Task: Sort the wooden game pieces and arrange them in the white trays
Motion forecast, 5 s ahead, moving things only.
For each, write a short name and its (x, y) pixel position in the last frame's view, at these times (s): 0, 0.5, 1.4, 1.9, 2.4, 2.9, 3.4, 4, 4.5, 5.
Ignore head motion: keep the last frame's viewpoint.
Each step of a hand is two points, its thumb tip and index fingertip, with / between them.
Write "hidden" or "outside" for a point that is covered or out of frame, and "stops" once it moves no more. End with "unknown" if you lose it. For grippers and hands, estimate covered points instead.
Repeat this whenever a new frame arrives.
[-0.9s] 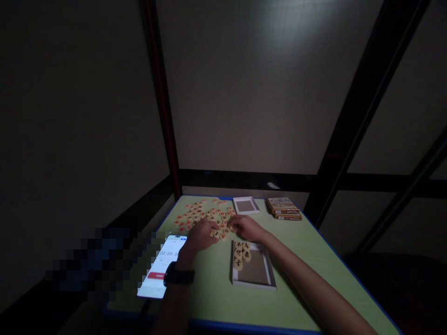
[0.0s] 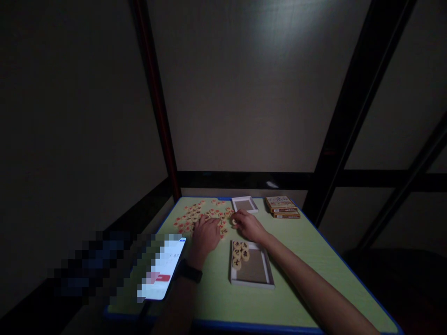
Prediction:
round wooden chess piece: (235, 222) (237, 221) (237, 220) (237, 217) (231, 221) (230, 221) (230, 220) (230, 220) (230, 222) (249, 255)
left hand: (216, 226)/(220, 222) (217, 229)/(219, 226) (219, 229)/(221, 224) (224, 222)/(228, 216) (229, 219)/(229, 216) (228, 219)/(227, 218) (228, 220)/(228, 216) (229, 219)/(228, 216) (231, 223)/(227, 218) (234, 229)/(237, 222)
right hand: (236, 226)/(231, 221) (238, 224)/(235, 220) (238, 224)/(233, 219) (235, 222)/(232, 216) (229, 224)/(227, 219) (230, 224)/(228, 219) (230, 223)/(230, 219) (229, 223)/(225, 217) (229, 226)/(227, 223) (249, 258)/(246, 251)

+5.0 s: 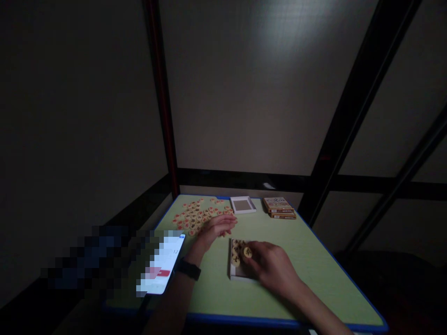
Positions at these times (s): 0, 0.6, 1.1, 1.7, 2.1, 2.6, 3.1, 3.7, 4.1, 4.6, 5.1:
round wooden chess piece: (247, 252) (252, 261) (247, 260) stops
left hand: (234, 226)/(236, 220) (238, 232)/(238, 229) (238, 235)/(239, 233) (238, 235)/(239, 234) (238, 236)/(239, 234) (231, 228)/(234, 225) (213, 222)/(215, 218) (230, 234)/(228, 231) (227, 234)/(226, 229) (199, 214)/(204, 215) (213, 218)/(210, 215)
right hand: (248, 255)/(244, 248) (256, 270)/(248, 257) (252, 267)/(245, 257) (248, 268)/(247, 261) (249, 267)/(246, 260) (251, 257)/(250, 252) (252, 228)/(247, 228) (250, 229)/(245, 228) (249, 231)/(245, 231) stops

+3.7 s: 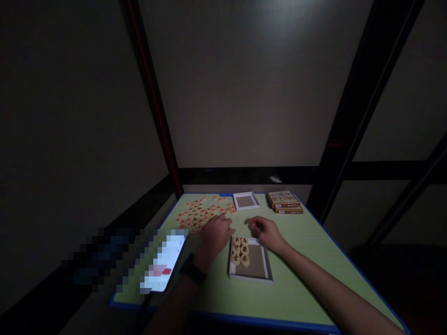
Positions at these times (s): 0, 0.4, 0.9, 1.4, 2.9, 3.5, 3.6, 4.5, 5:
left hand: (232, 232)/(231, 228) (229, 232)/(228, 227) (200, 213)/(206, 214) (215, 216)/(213, 213) (217, 215)/(220, 216) (194, 228)/(202, 229) (195, 227)/(203, 229) (195, 230)/(203, 227) (207, 221)/(211, 222)

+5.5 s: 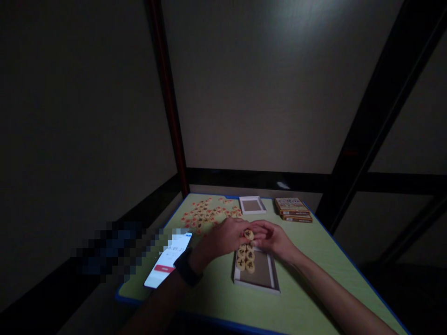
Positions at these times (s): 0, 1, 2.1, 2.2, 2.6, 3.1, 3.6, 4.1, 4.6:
round wooden chess piece: (249, 234) (254, 231) (253, 232) (253, 232) (251, 237) (240, 272) stops
round wooden chess piece: hidden (243, 259) (241, 275) (240, 274) (239, 274) hidden hidden hidden hidden
left hand: (248, 239)/(253, 234) (244, 265)/(250, 260) (245, 296)/(248, 283) (245, 296)/(246, 284) (241, 294)/(240, 271) (241, 288)/(230, 287) (241, 286)/(230, 287) (238, 287)/(229, 286) (239, 290)/(228, 287)
right hand: (252, 246)/(249, 228) (253, 237)/(249, 228) (253, 237)/(250, 229) (253, 237)/(250, 230) (250, 243)/(247, 234) (241, 285)/(235, 272) (241, 287)/(235, 273) (244, 281)/(240, 276) (245, 280)/(239, 275)

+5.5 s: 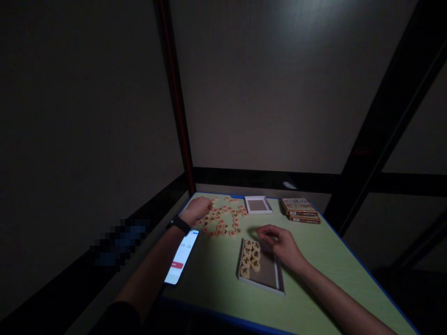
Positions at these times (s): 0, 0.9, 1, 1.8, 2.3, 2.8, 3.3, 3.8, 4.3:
round wooden chess piece: hidden hidden hidden hidden (263, 258) (261, 275) (256, 277) stops
left hand: (206, 210)/(209, 212) (210, 215)/(216, 214) (211, 215)/(216, 215) (259, 233)/(255, 233) (247, 282)/(235, 258) (248, 286)/(237, 277) stops
right hand: (258, 234)/(256, 234) (259, 237)/(255, 236) (259, 236)/(256, 237) (259, 239)/(253, 229) (264, 265)/(259, 260) (271, 282)/(265, 276) (272, 281)/(262, 281) (270, 272)/(262, 271) (270, 276)/(264, 277)

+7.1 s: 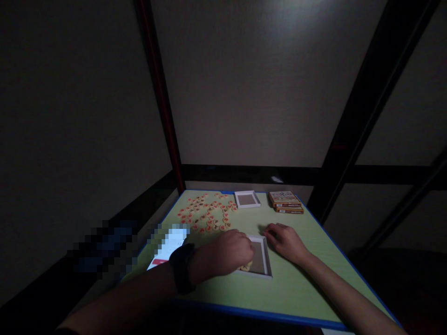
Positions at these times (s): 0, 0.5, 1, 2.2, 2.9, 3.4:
left hand: (248, 257)/(244, 259) (249, 263)/(244, 265) (234, 265)/(229, 260) (245, 225)/(243, 232) (246, 232)/(244, 239) (248, 236)/(247, 240)
right hand: (267, 233)/(265, 236) (265, 230)/(266, 234) (253, 256)/(260, 264) (260, 235)/(259, 238) (255, 224)/(255, 231) (233, 204)/(231, 203)

